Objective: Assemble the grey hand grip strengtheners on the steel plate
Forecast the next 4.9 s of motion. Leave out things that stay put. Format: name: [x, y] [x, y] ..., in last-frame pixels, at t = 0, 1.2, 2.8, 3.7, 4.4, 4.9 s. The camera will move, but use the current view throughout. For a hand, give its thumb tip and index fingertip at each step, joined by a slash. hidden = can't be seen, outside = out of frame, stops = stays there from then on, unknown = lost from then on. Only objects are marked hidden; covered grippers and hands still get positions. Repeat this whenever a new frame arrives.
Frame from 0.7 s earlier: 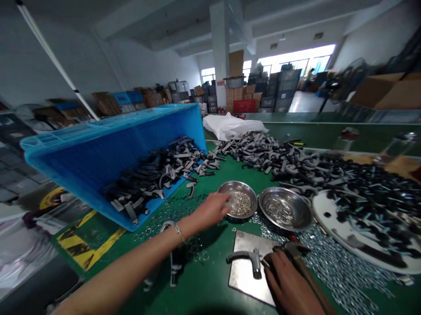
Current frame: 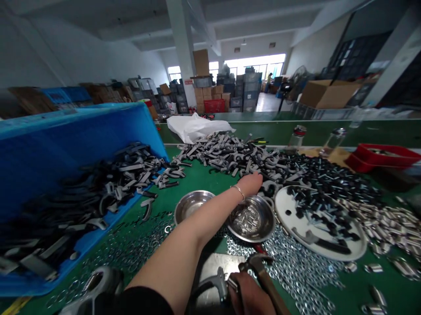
claw hammer with wooden handle: [267, 283] [267, 283] [267, 283] hidden [276, 283] [257, 289]
grey grip strengthener handle with spring: [214, 285] outside [219, 300] [218, 294] stops
grey and black hooked grip handle: hidden [217, 313] [229, 279] [229, 287] [231, 297] [235, 310]
left hand: [256, 185]/[260, 181] outside unknown
right hand: [233, 287]/[230, 281] outside [251, 222]/[252, 215] [234, 271]/[237, 273] [275, 310]/[281, 309] outside

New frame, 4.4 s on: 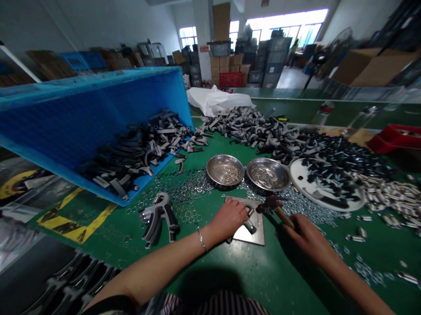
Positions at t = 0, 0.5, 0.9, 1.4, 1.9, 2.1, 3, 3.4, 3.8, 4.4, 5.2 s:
claw hammer with wooden handle: [284, 218] [271, 217] [294, 237] [286, 235] stops
red-handled pliers: [273, 200] [273, 200] [273, 200] [278, 197] [252, 194] [251, 194] [263, 194] stops
left hand: [248, 218]/[245, 215] [244, 224]/[238, 198] [242, 213]/[237, 195] [244, 225]/[239, 210] [240, 224]/[236, 211] [241, 224]/[236, 211] [232, 193]/[232, 190] unknown
right hand: [284, 226]/[287, 227] [268, 223]/[269, 227] [290, 225]/[293, 238] [282, 205]/[285, 205] [249, 198]/[250, 199] [248, 199]/[249, 201] [268, 197]/[272, 195] [232, 175]/[233, 175] [228, 175]/[230, 171] [257, 205]/[258, 208] [245, 213]/[245, 216]

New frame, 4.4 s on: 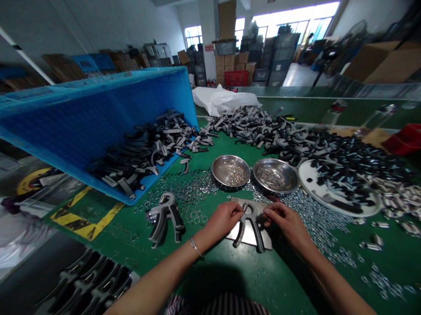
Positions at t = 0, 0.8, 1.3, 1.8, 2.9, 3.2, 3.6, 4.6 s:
claw hammer with wooden handle: [298, 243] [298, 243] [298, 243] hidden [302, 253] [305, 257] [308, 249] [297, 229]
left hand: [243, 213]/[244, 215] [241, 226]/[249, 217] [230, 176]/[231, 178] unknown
right hand: [264, 208]/[265, 211] [252, 216]/[251, 219] [258, 225]/[246, 218] [268, 230]/[250, 218] [317, 279]/[305, 256] [315, 281]/[310, 265] [314, 272]/[304, 258] [297, 246]/[295, 254]

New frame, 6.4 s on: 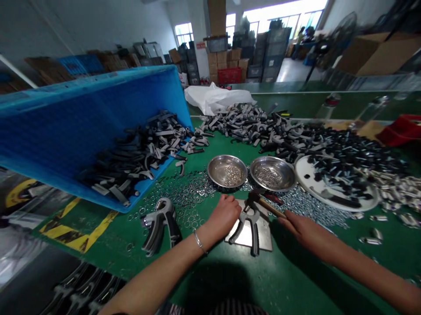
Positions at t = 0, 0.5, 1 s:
grey grip strengthener handle with spring: [240, 224] [225, 230] [220, 234]
grey and black hooked grip handle: [254, 230] [239, 235] [228, 240]
left hand: [239, 212]/[236, 215] [222, 218]/[218, 220] [129, 223]/[133, 211]

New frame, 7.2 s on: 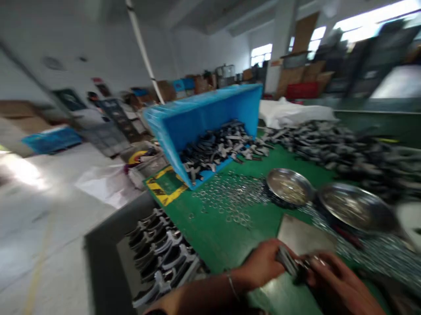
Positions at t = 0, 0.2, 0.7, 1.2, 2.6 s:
grey grip strengthener handle: [288, 262] [282, 250] [299, 262] [240, 237] [307, 244]
small steel coil spring: hidden [326, 265] [330, 273] [235, 221] [299, 229]
left hand: [293, 272]/[299, 264] [284, 259]/[289, 239] [305, 276]/[304, 258] [243, 229]/[245, 235] [312, 235]/[310, 240]

